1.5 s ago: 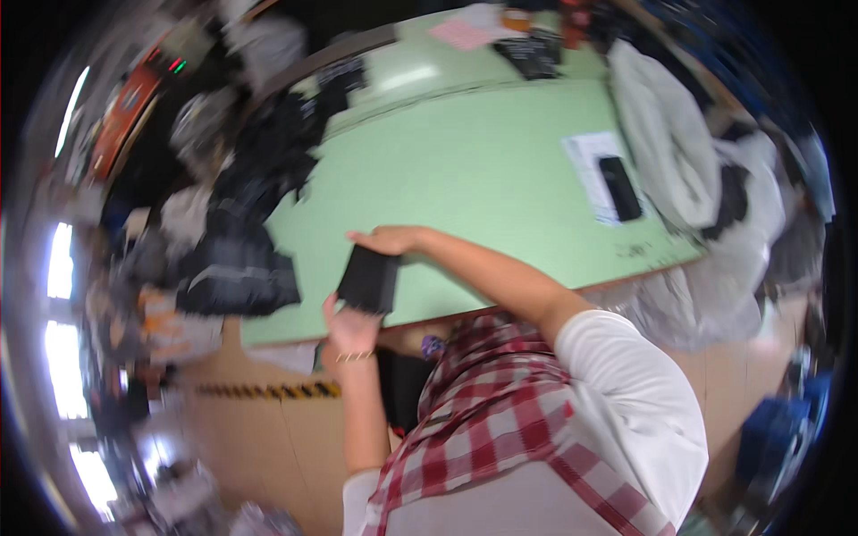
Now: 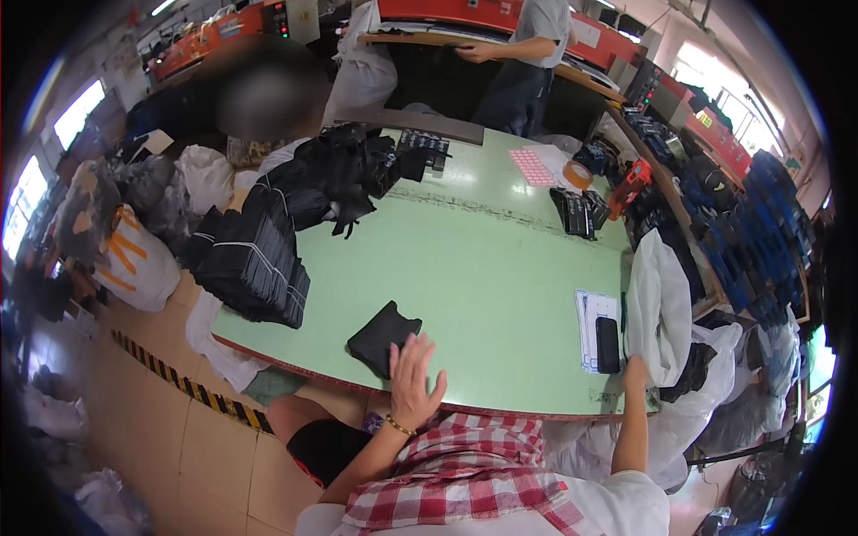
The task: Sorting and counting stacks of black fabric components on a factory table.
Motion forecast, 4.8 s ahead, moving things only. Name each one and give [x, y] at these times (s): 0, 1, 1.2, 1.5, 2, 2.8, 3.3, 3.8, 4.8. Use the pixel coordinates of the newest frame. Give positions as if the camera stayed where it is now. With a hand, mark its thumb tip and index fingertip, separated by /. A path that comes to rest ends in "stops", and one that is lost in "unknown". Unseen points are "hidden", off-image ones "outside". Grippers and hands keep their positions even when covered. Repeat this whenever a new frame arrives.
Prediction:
bunch of black fabric pieces: hidden [462, 315] [462, 315] [462, 315] [455, 359] stops
black notched fabric piece: hidden [465, 243] [483, 244] [521, 254] [506, 352] [506, 352] [506, 352] [506, 352] [506, 338]
left hand: [443, 375]/[431, 346] [470, 371]/[466, 338] [481, 371]/[477, 341] [508, 363]/[502, 330] [433, 343]/[458, 333] [419, 340]/[462, 335] stops
right hand: [626, 369]/[628, 366] [472, 249]/[466, 224] [494, 257]/[490, 240] [518, 265]/[526, 247] [457, 273]/[473, 251] [525, 316]/[529, 310] [495, 343]/[506, 322] [514, 326]/[520, 315] [522, 335]/[527, 334]

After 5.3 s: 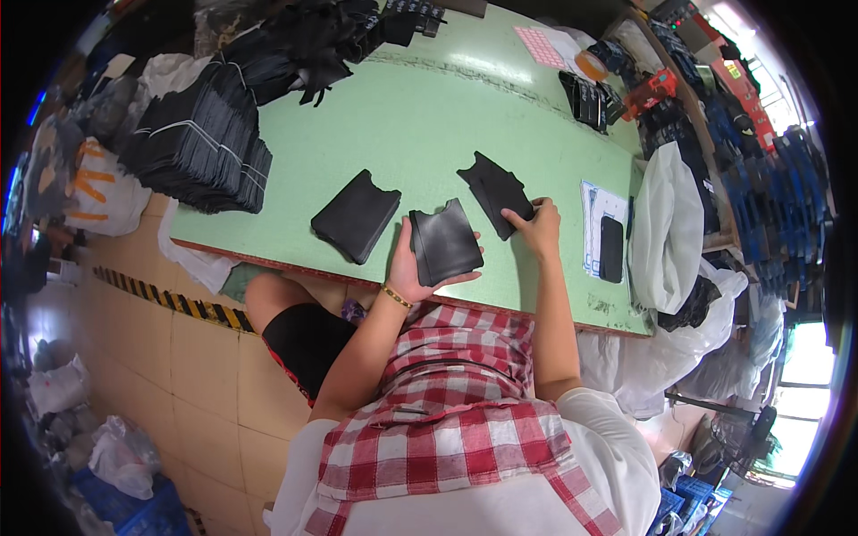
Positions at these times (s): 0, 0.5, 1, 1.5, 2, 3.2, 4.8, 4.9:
black notched fabric piece: [483, 178] [483, 178] [483, 178] [483, 178] [483, 178] [483, 178] [506, 184] [503, 202]
right hand: [505, 212]/[534, 205] [541, 212]/[551, 220] [510, 204]/[494, 208] [526, 228]/[522, 220] [500, 219]/[515, 198] [527, 203]/[525, 210] [511, 181]/[520, 169] [512, 209]/[519, 200]

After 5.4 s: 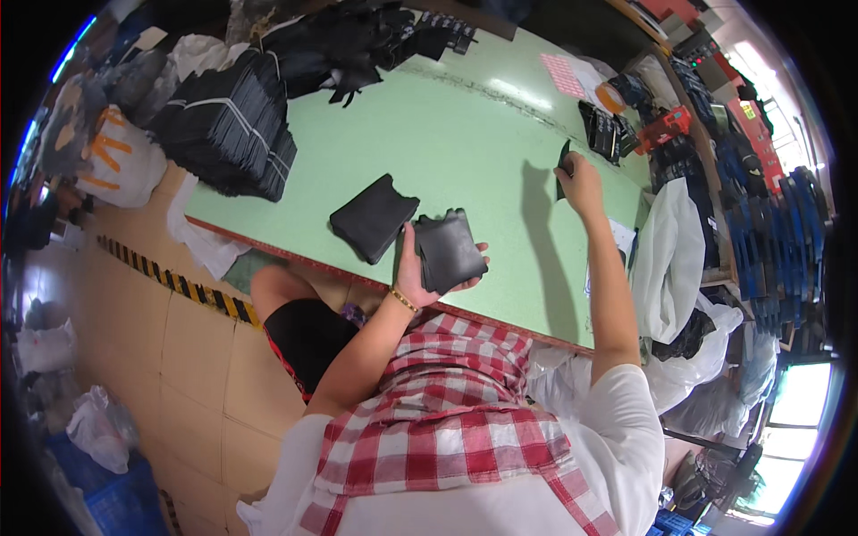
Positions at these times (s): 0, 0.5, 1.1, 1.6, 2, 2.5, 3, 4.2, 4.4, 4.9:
bunch of black fabric pieces: [448, 251] [452, 254] [454, 258] [472, 269] [485, 263] [475, 265] [413, 228] hidden hidden hidden
black notched fabric piece: [563, 169] [533, 237] [457, 255] hidden hidden hidden hidden hidden hidden hidden
left hand: [397, 220]/[461, 222] [406, 222]/[468, 230] [412, 223]/[469, 232] [453, 256]/[477, 266] [471, 272]/[470, 252] [455, 268]/[448, 245] [387, 248]/[378, 224] [388, 228]/[373, 159] [390, 230]/[373, 162] [392, 183]/[362, 175]
right hand: [553, 175]/[561, 174] [546, 223]/[549, 227] [479, 249]/[483, 244] [488, 269]/[490, 251] [493, 278]/[501, 255] [496, 258]/[500, 236] [448, 211]/[441, 205] [430, 264]/[434, 248] [423, 273]/[428, 257] [421, 277]/[421, 269]

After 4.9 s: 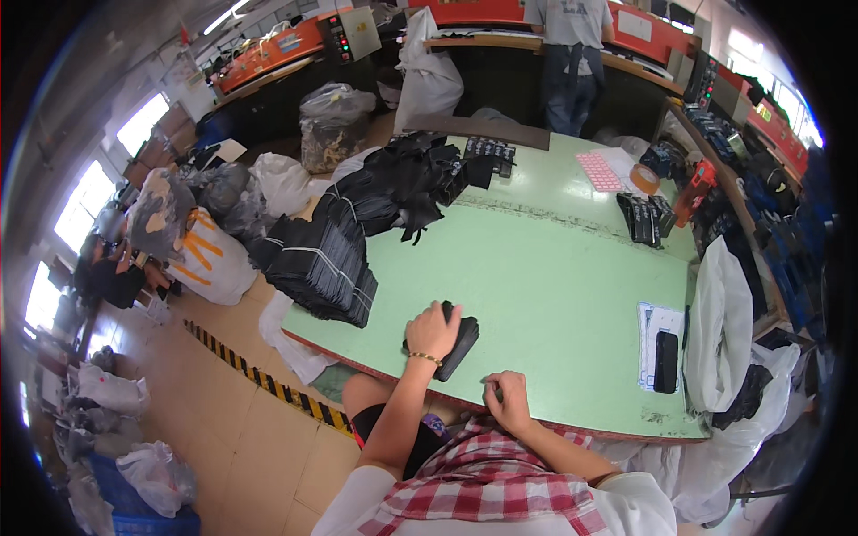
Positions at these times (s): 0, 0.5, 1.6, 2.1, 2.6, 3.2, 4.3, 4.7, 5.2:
left hand: [462, 312]/[437, 305] [457, 308]/[436, 317] [470, 316]/[457, 318] stops

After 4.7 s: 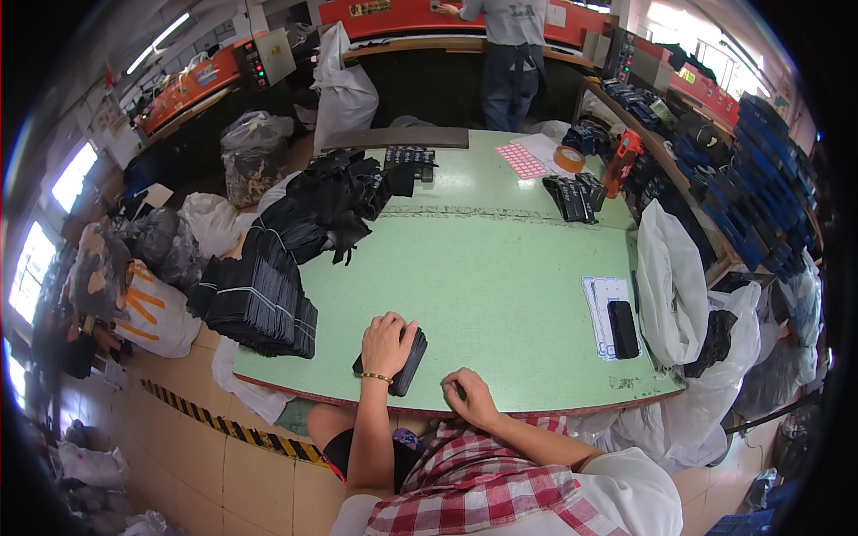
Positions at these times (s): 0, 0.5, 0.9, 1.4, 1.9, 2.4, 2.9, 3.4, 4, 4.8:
left hand: [412, 325]/[401, 329] [412, 325]/[401, 328] [412, 327]/[401, 332] [398, 322]/[392, 291] [414, 378]/[377, 314] [404, 381]/[377, 318] [424, 365]/[399, 308] [416, 310]/[396, 309] [407, 321]/[391, 326] [408, 315]/[393, 319]
right hand: [447, 389]/[448, 384] [446, 389]/[447, 384] [446, 393]/[446, 388] [447, 386]/[447, 381] [449, 387]/[448, 382] [450, 386]/[450, 381] [452, 386]/[453, 382] [455, 381]/[456, 378] [455, 384]/[452, 379] [450, 382]/[451, 356]

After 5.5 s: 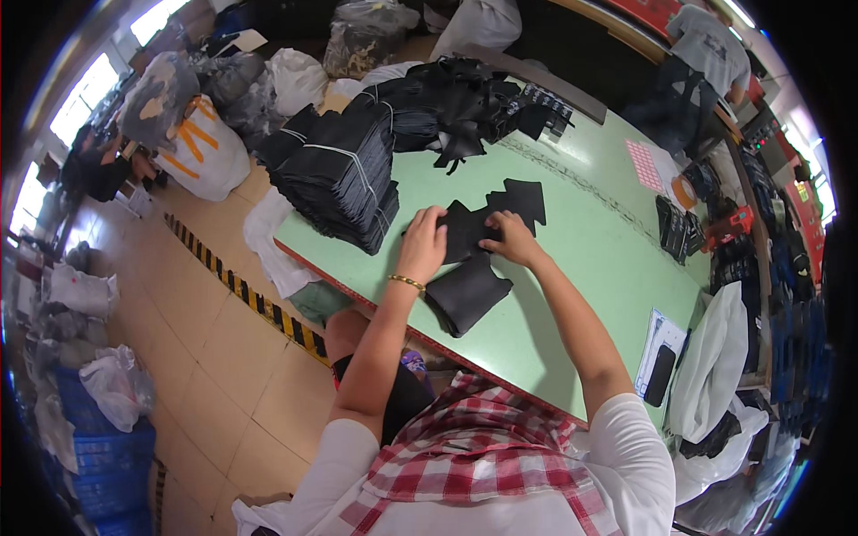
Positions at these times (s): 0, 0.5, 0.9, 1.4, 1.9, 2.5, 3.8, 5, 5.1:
bunch of black fabric pieces: [460, 230] [448, 242] [547, 244] [553, 350] [553, 354] [527, 349] [527, 354] [477, 280] [479, 279]
black notched fabric piece: hidden [467, 216] [573, 291] [587, 319] [587, 319] [585, 315] [531, 351] hidden hidden
left hand: [447, 229]/[444, 213] [443, 242]/[436, 222] [543, 237]/[548, 220] [540, 331]/[555, 327] [505, 318]/[543, 320] [494, 314]/[546, 326] [495, 324]/[542, 336] [489, 309]/[462, 236] [488, 308]/[466, 234]
right hand: [482, 247]/[490, 226] [473, 240]/[487, 227] [575, 296]/[581, 292] [573, 347]/[571, 357] [585, 346]/[579, 345] [573, 331]/[578, 325] [537, 389]/[541, 369] [490, 276]/[504, 259] [492, 276]/[505, 259]

